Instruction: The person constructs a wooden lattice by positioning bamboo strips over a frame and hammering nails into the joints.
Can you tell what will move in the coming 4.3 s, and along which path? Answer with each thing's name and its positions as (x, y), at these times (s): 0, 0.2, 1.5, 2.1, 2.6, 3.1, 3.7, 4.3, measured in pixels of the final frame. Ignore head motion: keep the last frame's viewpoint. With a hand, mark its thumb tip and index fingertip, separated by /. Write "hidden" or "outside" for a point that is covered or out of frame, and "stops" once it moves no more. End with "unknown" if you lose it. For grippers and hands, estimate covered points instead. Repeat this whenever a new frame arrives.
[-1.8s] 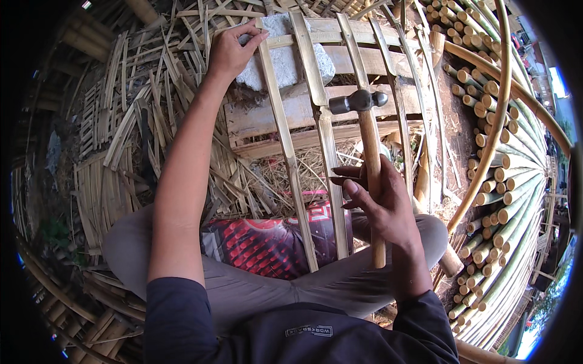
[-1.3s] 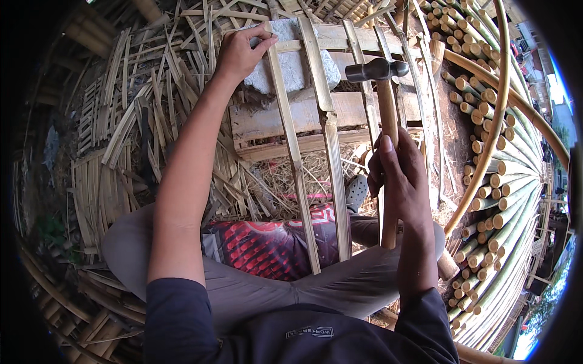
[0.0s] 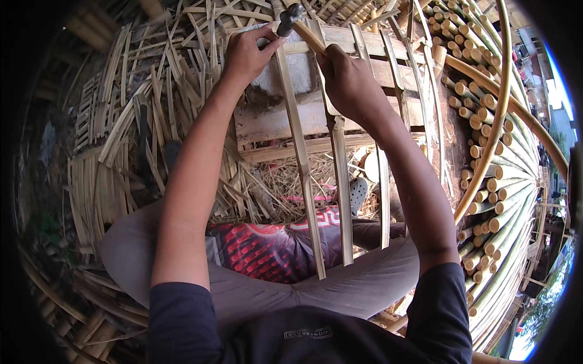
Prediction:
ball-peen hammer with wooden handle: (317, 45) (323, 38) (325, 35) (452, 33) (520, 170) (466, 200) (461, 198) (453, 192)
long narrow bamboo strip: (299, 144) (299, 144) (297, 150) (292, 142) (286, 131) stops
right hand: (320, 60)/(329, 60) (321, 57)/(330, 58) (324, 56)/(335, 57) (456, 21)/(438, 43) (518, 168)/(505, 161) (473, 193)/(463, 196) (467, 191)/(457, 197) (461, 186)/(450, 194)

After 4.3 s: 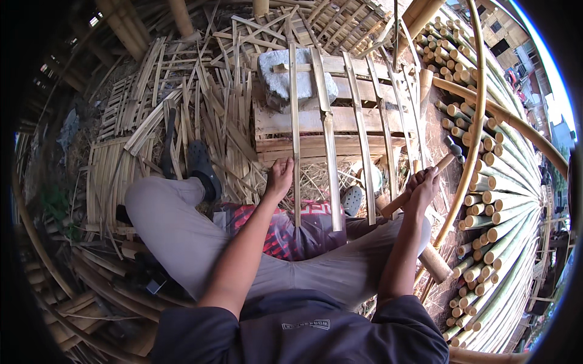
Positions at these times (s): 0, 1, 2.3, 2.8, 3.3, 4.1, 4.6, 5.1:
ball-peen hammer with wooden handle: (430, 173) (428, 172) (393, 129) (368, 92) (321, 64) (313, 58) (313, 62) (326, 44)
left hand: (288, 158)/(289, 167) (298, 161)/(301, 173) (303, 155)/(308, 170) (305, 156)/(310, 171) (309, 157)/(320, 167) (307, 158)/(309, 175) (309, 159)/(315, 173) (309, 160)/(320, 173)
right hand: (436, 168)/(427, 174) (431, 167)/(423, 172) (391, 130)/(385, 131) (364, 97)/(360, 99) (323, 71)/(326, 72) (316, 66)/(320, 66) (314, 67)/(318, 67) (319, 57)/(323, 62)

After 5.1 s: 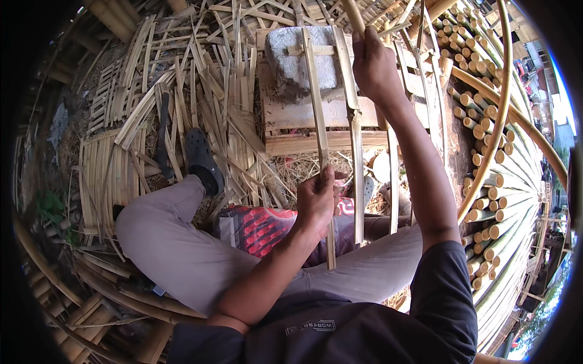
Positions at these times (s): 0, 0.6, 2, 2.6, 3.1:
ball-peen hammer with wooden handle: (358, 25) (341, 33) (345, 34) (351, 27) (353, 41)
left hand: (331, 166)/(342, 179) (329, 166)/(332, 193) (327, 167)/(340, 182) stops
right hand: (349, 41)/(352, 46) (340, 33)/(345, 41) (339, 31)/(346, 35) (345, 24)/(353, 36) (346, 33)/(354, 44)

